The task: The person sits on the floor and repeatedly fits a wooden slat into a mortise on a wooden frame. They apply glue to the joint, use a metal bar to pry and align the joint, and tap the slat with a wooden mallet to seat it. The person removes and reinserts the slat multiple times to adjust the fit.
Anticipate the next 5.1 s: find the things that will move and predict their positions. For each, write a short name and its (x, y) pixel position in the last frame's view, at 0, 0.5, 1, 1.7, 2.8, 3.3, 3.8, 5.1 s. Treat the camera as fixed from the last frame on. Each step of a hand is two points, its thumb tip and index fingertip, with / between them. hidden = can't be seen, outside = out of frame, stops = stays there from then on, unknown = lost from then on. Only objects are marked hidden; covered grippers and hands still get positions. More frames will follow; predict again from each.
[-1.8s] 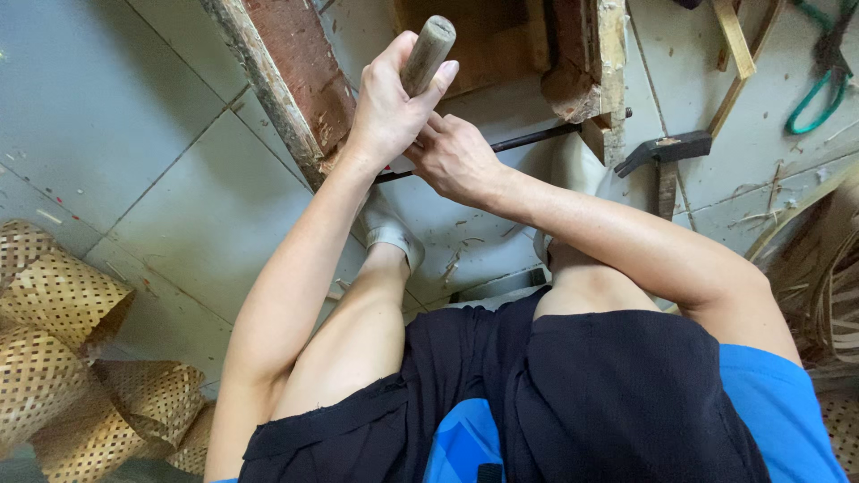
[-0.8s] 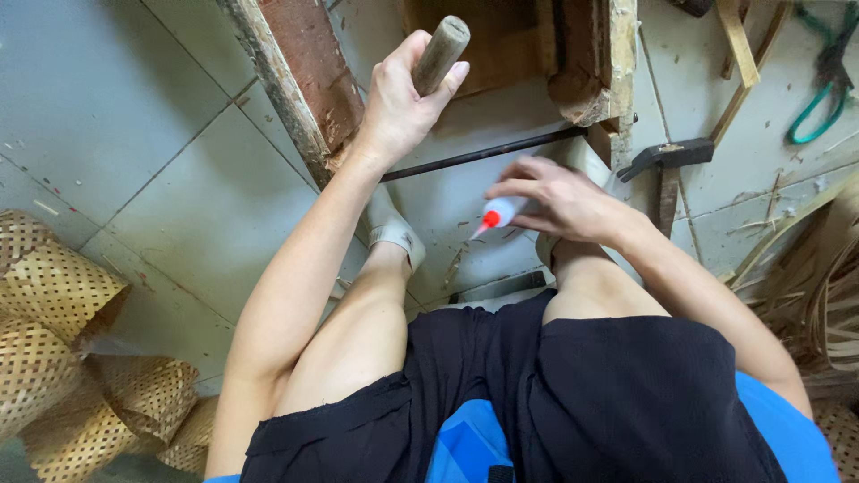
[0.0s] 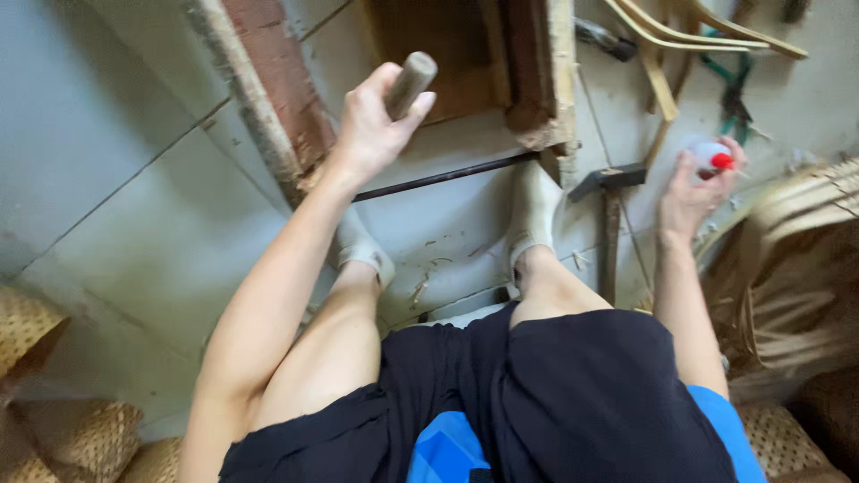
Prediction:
wooden-handled knife: (400, 99) (403, 100) (405, 100) (404, 102) (405, 102) (408, 101) hidden (385, 128)
left hand: (429, 96)/(406, 91) (433, 96)/(407, 98) (435, 96)/(410, 96) (434, 98)/(410, 96) (435, 98)/(409, 99) (436, 97)/(411, 94) (416, 105)/(413, 81) (309, 160)/(284, 129)
right hand: (678, 157)/(713, 139) (668, 178)/(728, 160) (572, 209)/(574, 205) (534, 171)/(544, 130) (532, 169)/(533, 143) (568, 180)/(568, 107) (419, 97)/(423, 71) (410, 114)/(432, 94)

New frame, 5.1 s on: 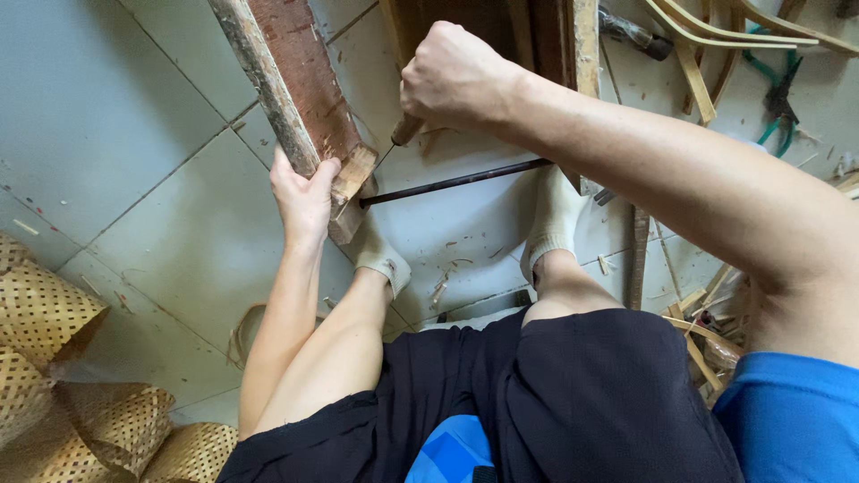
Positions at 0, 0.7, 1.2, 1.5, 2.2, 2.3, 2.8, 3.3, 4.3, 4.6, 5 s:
wooden-handled knife: (407, 129) (413, 131) (416, 132) (413, 134) (415, 132) (414, 131) (414, 132) (418, 122) (429, 129) (423, 128) (420, 127)
left hand: (333, 160)/(310, 129) (349, 188)/(277, 127) (351, 216)/(345, 185) (340, 211)/(345, 188) (363, 234)/(344, 187) (362, 233)/(343, 188) (361, 233)/(341, 188) (358, 232)/(340, 187) (382, 234)/(359, 187) (382, 236)/(358, 181) (384, 238)/(357, 179)
right hand: (432, 115)/(455, 95) (438, 104)/(456, 96) (440, 105)/(464, 98) (442, 102)/(462, 99) (444, 102)/(464, 95) (446, 100)/(463, 96) (443, 114)/(461, 99) (441, 94)/(464, 85) (469, 93)/(486, 89) (451, 96)/(476, 86) (443, 97)/(473, 78)

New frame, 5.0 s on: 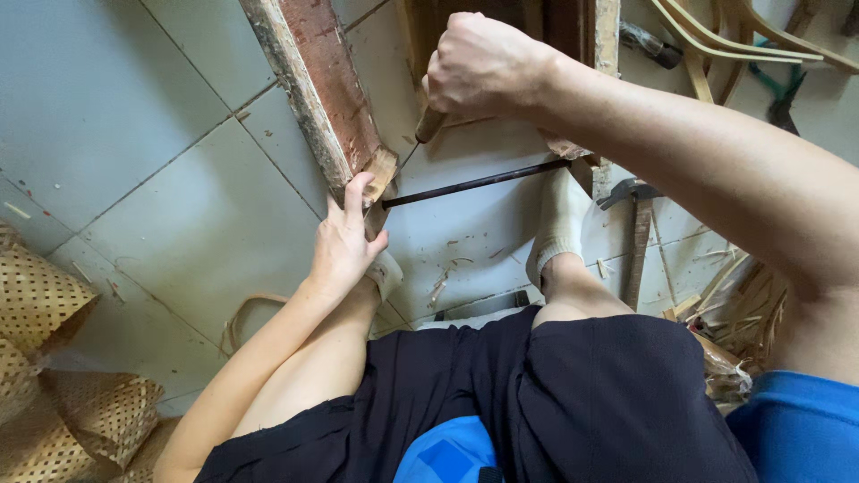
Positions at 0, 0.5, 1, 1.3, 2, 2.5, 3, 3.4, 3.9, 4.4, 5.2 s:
left hand: (387, 235)/(364, 174) (380, 251)/(345, 159) (383, 253)/(335, 162) (367, 247)/(303, 159) (347, 225)/(306, 165) (350, 227)/(309, 167) (350, 226)/(309, 166) (350, 227)/(310, 166) (347, 229)/(313, 170) (352, 231)/(320, 175) (351, 231)/(327, 177)

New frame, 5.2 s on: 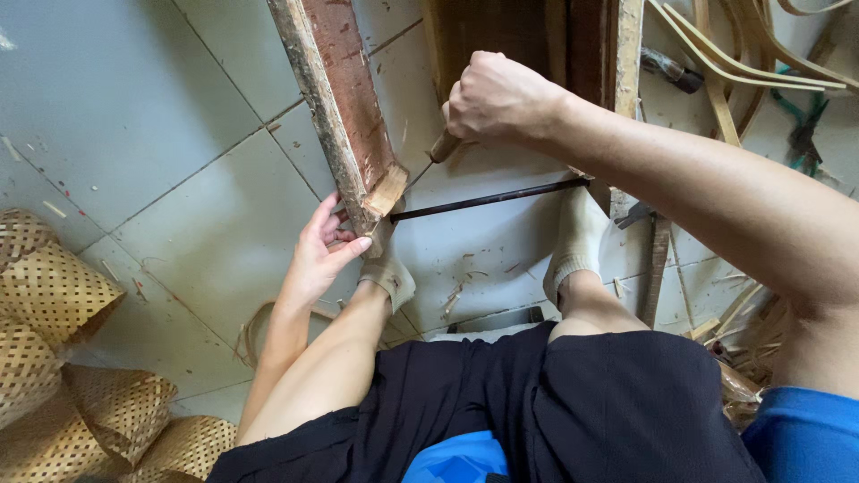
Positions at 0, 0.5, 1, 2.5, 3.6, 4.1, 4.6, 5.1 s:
wooden-handled knife: (443, 148) (443, 148) (444, 147) (446, 153) (726, 30) stops
left hand: (366, 242)/(344, 189) (366, 243)/(343, 190) (367, 243)/(341, 189) (394, 233)/(390, 219) (393, 234)/(388, 230) (396, 234)/(389, 224) (399, 235)/(394, 221) (347, 218)/(344, 209)
right hand: (471, 113)/(491, 105) (472, 111)/(492, 104) (474, 111)/(488, 103) (476, 128)/(484, 121) (757, 79)/(779, 55) (416, 222)/(399, 201) (411, 216)/(408, 209) (407, 222)/(408, 208)

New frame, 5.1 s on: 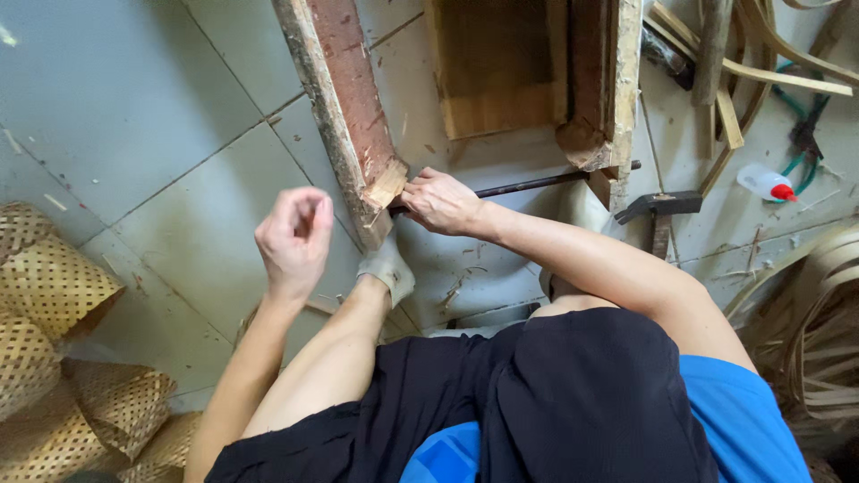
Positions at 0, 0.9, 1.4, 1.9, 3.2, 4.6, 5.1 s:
left hand: (344, 212)/(340, 203) (382, 254)/(376, 212) stops

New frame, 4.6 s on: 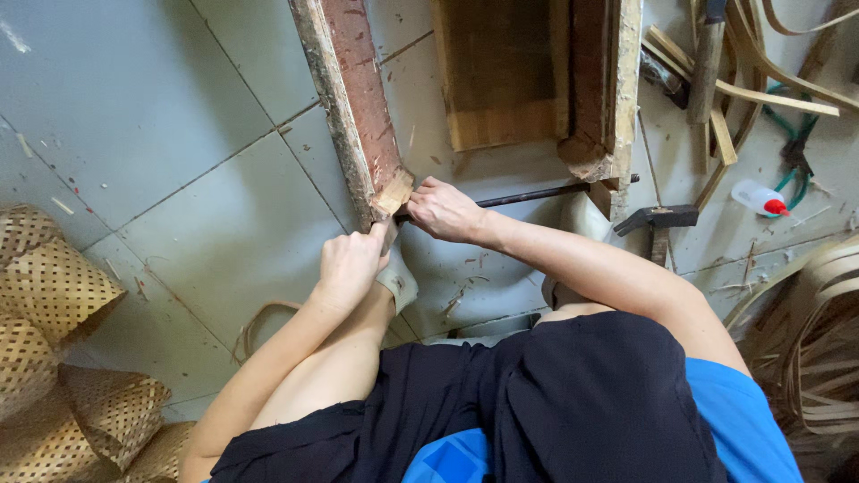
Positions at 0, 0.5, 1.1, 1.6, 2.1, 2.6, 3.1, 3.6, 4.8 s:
rectangular wooden panel: (501, 64) (501, 64) (501, 64) (501, 64) (501, 64) (501, 64) hidden hidden (426, 286)
left hand: (386, 254)/(382, 218) (388, 256)/(382, 219) (363, 227)/(346, 216) (374, 235)/(359, 198) (371, 234)/(359, 201) (377, 238)/(364, 200) (382, 243)/(367, 202) (358, 219)/(310, 152) (345, 259)/(344, 212)
right hand: (411, 220)/(419, 214) (412, 222)/(412, 213) (418, 217)/(417, 210) (470, 243)/(456, 229) (489, 259)/(477, 250) (487, 222)/(474, 213) unknown

